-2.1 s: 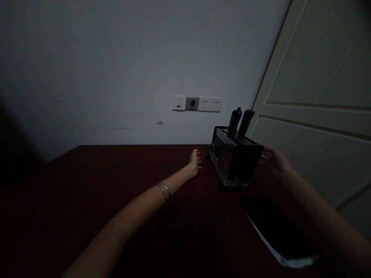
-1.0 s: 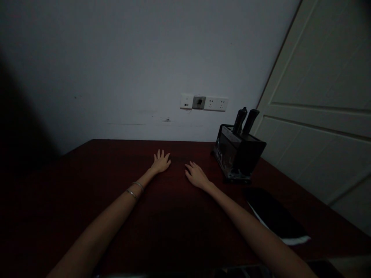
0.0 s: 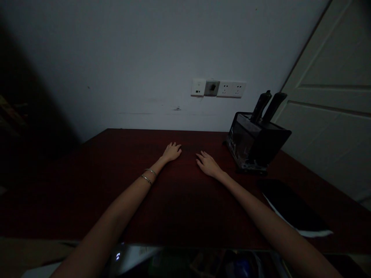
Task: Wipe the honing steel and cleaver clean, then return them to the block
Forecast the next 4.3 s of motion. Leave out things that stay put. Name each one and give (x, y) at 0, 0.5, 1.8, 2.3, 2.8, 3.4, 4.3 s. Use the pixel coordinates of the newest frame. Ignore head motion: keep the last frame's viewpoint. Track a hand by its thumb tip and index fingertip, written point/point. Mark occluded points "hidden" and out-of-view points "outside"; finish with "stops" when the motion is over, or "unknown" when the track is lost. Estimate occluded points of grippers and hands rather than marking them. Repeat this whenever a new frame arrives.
black cloth with white edge: (293, 208) (293, 208) (293, 208) (293, 208) (293, 208) (288, 209) (178, 188)
left hand: (182, 151)/(181, 146) (181, 151)/(181, 146) (181, 152)/(180, 146) (180, 150)/(180, 145) (212, 165)/(216, 164) (229, 207)/(243, 198) (171, 170)/(176, 169)
right hand: (197, 160)/(196, 154) (196, 160)/(196, 154) (196, 160)/(196, 154) (212, 163)/(207, 158) unknown

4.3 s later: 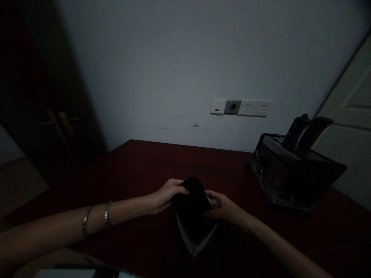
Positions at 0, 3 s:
black cloth with white edge: (194, 215) (149, 207)

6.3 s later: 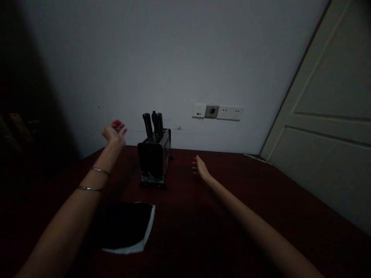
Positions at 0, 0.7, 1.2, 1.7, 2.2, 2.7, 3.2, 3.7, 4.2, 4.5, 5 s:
left hand: (116, 127)/(120, 123) (199, 176)/(200, 174) (196, 178)/(195, 171) (196, 179)/(194, 172) (194, 177)/(193, 172) (194, 177)/(193, 172) (194, 177)/(193, 171) (206, 185)/(215, 172) (140, 115)/(136, 107) (148, 124)/(144, 117) (154, 126)/(149, 121)
right hand: (191, 161)/(191, 160) (199, 176)/(201, 171) (200, 177)/(201, 172) (199, 178)/(200, 172) (202, 177)/(201, 171) stops

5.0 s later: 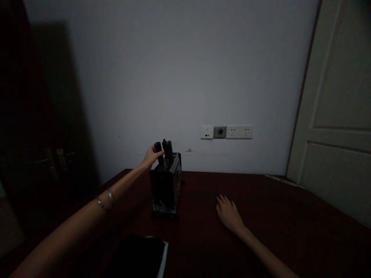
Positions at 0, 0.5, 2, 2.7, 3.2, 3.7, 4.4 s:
black-handled steel cleaver: (160, 156) (160, 156) (159, 154) (154, 145) (150, 133) (143, 112) (143, 95)
left hand: (165, 153)/(161, 148) (165, 152)/(164, 150) (163, 146)/(162, 143) (158, 128)/(156, 124) (153, 114)/(150, 108) (147, 88)/(143, 80) (143, 63)/(139, 57)

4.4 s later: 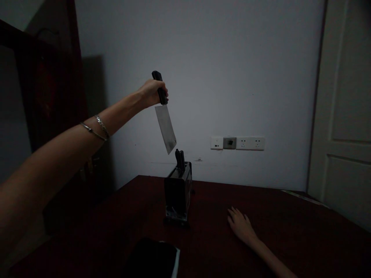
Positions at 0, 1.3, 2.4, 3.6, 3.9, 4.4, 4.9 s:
black-handled steel cleaver: (163, 113) (229, 190) (238, 208) (237, 208) (239, 203) (243, 208) (243, 210)
left hand: (166, 90)/(164, 87) (236, 194)/(236, 190) (255, 233)/(259, 233) (245, 241)/(255, 241) (251, 276)/outside outside (155, 274)/(173, 266)
right hand: (230, 217)/(228, 211) (255, 206)/(251, 210) (239, 200)/(245, 217) (236, 203)/(238, 218) (240, 200)/(238, 211) (245, 205)/(244, 216) (249, 210)/(248, 218)

